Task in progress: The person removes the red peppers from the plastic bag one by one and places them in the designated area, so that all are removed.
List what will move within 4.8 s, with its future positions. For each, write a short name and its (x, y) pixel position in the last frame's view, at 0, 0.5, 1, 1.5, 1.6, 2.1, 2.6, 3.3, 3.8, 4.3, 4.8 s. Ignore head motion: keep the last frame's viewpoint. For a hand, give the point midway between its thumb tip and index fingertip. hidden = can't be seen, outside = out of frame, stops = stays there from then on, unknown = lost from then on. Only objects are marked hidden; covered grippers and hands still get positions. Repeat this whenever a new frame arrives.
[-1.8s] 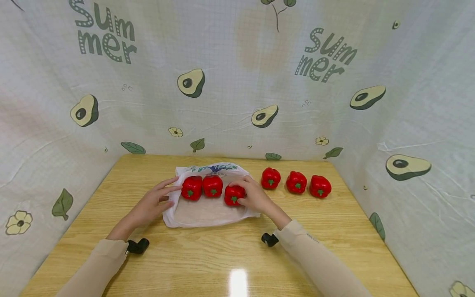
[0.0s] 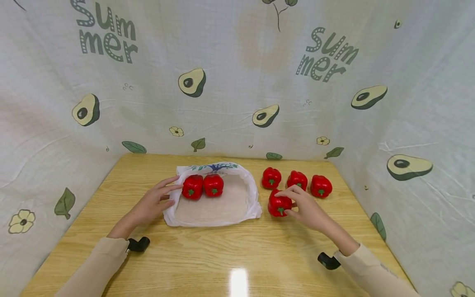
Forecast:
right hand: (282, 206) (282, 212) (282, 215) (283, 214) (283, 212) (259, 198) (227, 188) (217, 185) (212, 187) stops

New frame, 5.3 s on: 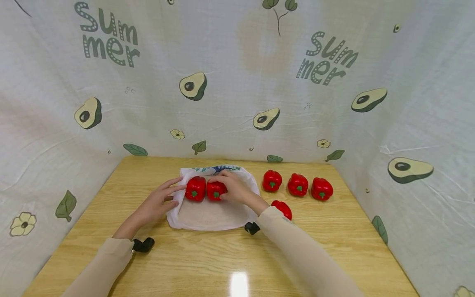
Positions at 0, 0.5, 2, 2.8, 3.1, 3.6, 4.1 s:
red bell pepper: (217, 191) (227, 193) (301, 197) (308, 209) (307, 212) stops
right hand: (214, 191) (224, 195) (305, 201) (312, 213) (311, 216) (312, 218) (312, 220)

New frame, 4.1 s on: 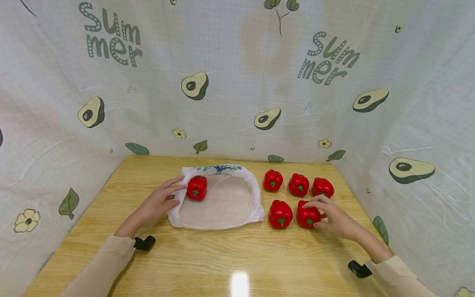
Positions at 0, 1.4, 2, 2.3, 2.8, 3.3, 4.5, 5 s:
red bell pepper: (197, 188) (197, 188) (197, 188) (197, 188) (196, 189) (196, 189) (214, 196) (238, 194)
right hand: (312, 220) (231, 189) (203, 186) (197, 186) (194, 186) (192, 188) (211, 196) (238, 195)

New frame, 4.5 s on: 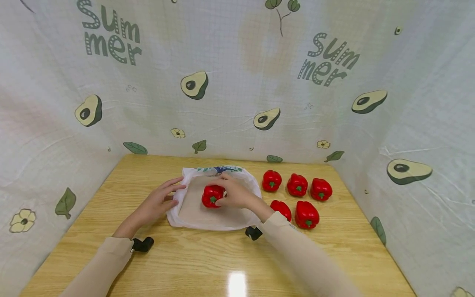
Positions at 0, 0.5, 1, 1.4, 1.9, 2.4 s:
red bell pepper: (213, 196) (237, 194) (269, 187) (297, 190) (326, 196) (334, 206)
right hand: (211, 196) (237, 195) (271, 189) (301, 192) (330, 200) (340, 210)

